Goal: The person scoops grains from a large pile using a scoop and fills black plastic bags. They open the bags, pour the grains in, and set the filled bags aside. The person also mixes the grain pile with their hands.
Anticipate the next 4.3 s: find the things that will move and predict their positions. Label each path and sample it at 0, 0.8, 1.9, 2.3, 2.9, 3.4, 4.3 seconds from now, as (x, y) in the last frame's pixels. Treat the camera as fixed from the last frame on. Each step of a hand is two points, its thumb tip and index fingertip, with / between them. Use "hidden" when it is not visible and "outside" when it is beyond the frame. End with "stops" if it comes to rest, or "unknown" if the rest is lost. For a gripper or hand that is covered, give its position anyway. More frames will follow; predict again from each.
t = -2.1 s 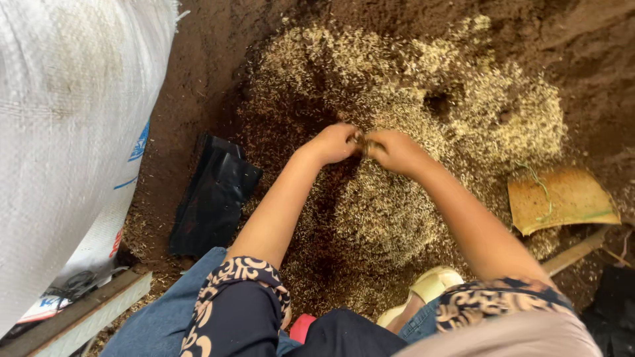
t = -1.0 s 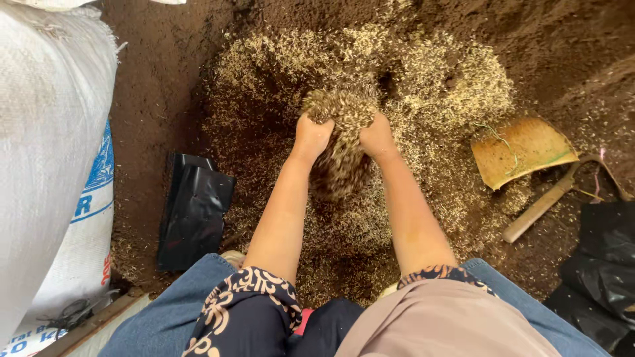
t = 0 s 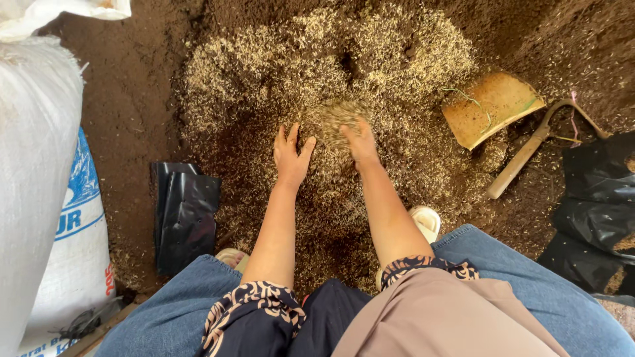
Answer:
pile of grain and soil mix: (332, 139) (343, 133) (317, 142) (310, 137) (310, 141) (319, 155) (313, 149)
left hand: (311, 136)/(295, 121) (337, 133)/(329, 112) (265, 115)/(243, 121) (282, 114)/(275, 133) (292, 152)/(290, 143) (261, 179)/(240, 181) (298, 163)/(292, 156)
right hand: (341, 127)/(356, 114) (451, 44)/(470, 27) (358, 89)/(368, 106) (322, 94)/(330, 104) (318, 153)/(312, 131) (376, 152)/(391, 148) (342, 144)/(358, 137)

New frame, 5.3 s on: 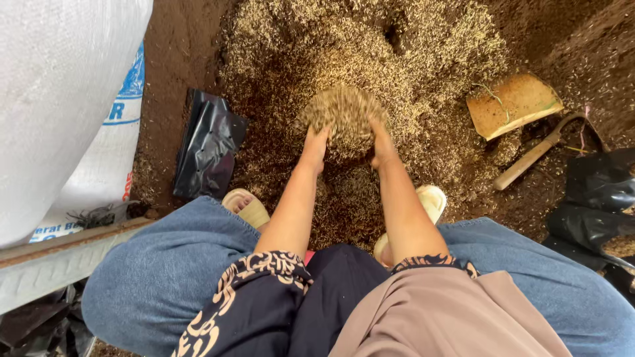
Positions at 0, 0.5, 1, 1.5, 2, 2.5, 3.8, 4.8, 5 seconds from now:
pile of grain and soil mix: (347, 104) (340, 117) (348, 107) (346, 84) (345, 85) (348, 90) (345, 85) (343, 74) (344, 71)
left hand: (329, 121)/(311, 125) (298, 190)/(289, 189) (332, 148)/(337, 145) (332, 91)/(320, 68) (312, 78)/(306, 67) (293, 69)/(276, 61) (327, 77)/(326, 82) (336, 79)/(339, 74) (339, 70)/(333, 69)
right hand: (370, 115)/(375, 120) (377, 186)/(382, 189) (352, 144)/(350, 143) (339, 57)/(339, 44) (368, 62)/(368, 55) (399, 81)/(403, 74) (371, 74)/(394, 71) (343, 81)/(340, 69) (351, 71)/(350, 74)

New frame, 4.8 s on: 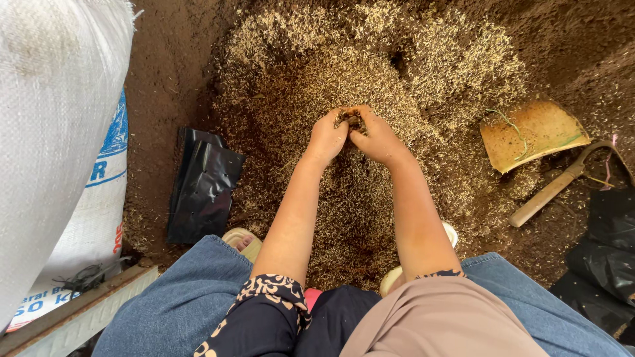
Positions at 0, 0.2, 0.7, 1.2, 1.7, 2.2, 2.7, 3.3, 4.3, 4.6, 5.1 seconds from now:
left hand: (344, 122)/(348, 114) (347, 114)/(341, 110) (354, 140)/(355, 137) (354, 116)/(355, 120) (351, 124)/(350, 121) (308, 118)/(300, 118) (281, 103)/(255, 103) (320, 111)/(306, 119) (333, 127)/(330, 111) (342, 170)/(333, 132) (322, 156)/(323, 138)
right hand: (352, 128)/(349, 113) (360, 117)/(360, 119) (376, 119)/(372, 123) (355, 130)/(352, 100) (371, 118)/(365, 125) (357, 164)/(360, 165) (400, 99)/(412, 106) (376, 93)/(375, 98) (355, 127)/(357, 95) (341, 162)/(340, 137) (354, 150)/(354, 132)

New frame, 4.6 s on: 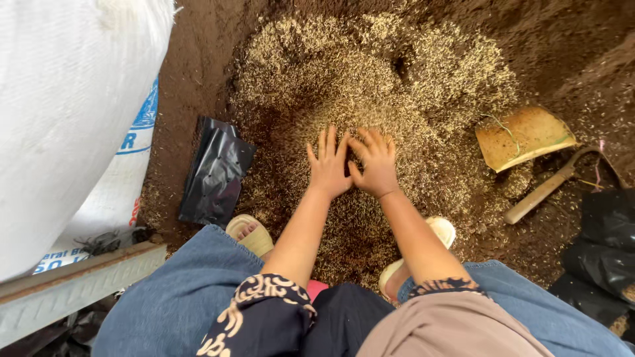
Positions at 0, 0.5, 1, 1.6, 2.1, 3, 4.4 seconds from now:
black plastic bag: (218, 173) (218, 173) (218, 173) (208, 186) (208, 172) (337, 173) (387, 159)
pile of grain and soil mix: (354, 129) (354, 135) (358, 132) (360, 114) stops
left hand: (351, 171)/(344, 134) (330, 160)/(332, 142) (342, 181)/(335, 167) (217, 193)/(193, 173) (191, 180)/(190, 176) (330, 140)/(318, 124) (365, 128)/(371, 139)
right hand: (350, 164)/(351, 139) (362, 156)/(362, 138) (356, 173)/(358, 156) (343, 170)/(343, 167) (339, 171)/(336, 166) (338, 168)/(338, 160) (398, 131)/(389, 138)

